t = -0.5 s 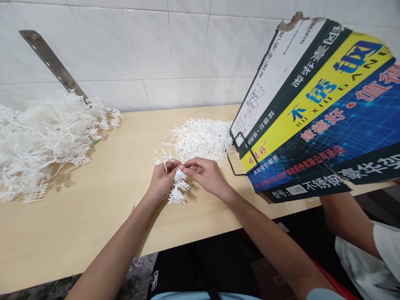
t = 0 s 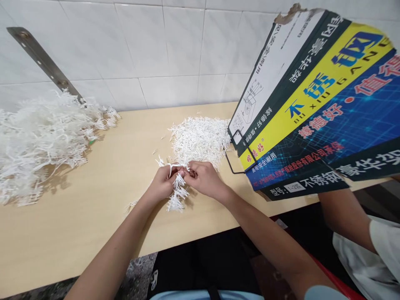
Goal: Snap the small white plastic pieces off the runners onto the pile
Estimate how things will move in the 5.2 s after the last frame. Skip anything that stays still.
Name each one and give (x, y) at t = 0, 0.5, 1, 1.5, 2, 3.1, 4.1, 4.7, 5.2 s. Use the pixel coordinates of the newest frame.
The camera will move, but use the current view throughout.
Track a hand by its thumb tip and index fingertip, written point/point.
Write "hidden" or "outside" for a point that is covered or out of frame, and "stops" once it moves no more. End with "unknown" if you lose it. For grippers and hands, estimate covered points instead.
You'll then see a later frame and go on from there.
white branched plastic runner: (177, 182) (172, 174) (177, 179) (172, 183) (178, 174) (178, 180) (167, 173) (174, 177) (170, 172)
left hand: (187, 173)/(183, 179) (179, 165)/(176, 157) (180, 174)/(183, 165) (185, 170)/(180, 167) (180, 164)/(177, 163) (185, 170)/(182, 176) (168, 161)/(167, 165) (181, 167)/(182, 172) (176, 163)/(174, 170)
right hand: (186, 172)/(187, 177) (186, 163)/(182, 163) (184, 177)/(186, 178) (190, 166)/(193, 174) (182, 169)/(184, 171) (184, 168)/(185, 172) (181, 166)/(174, 163) (183, 169)/(181, 170) (187, 168)/(184, 170)

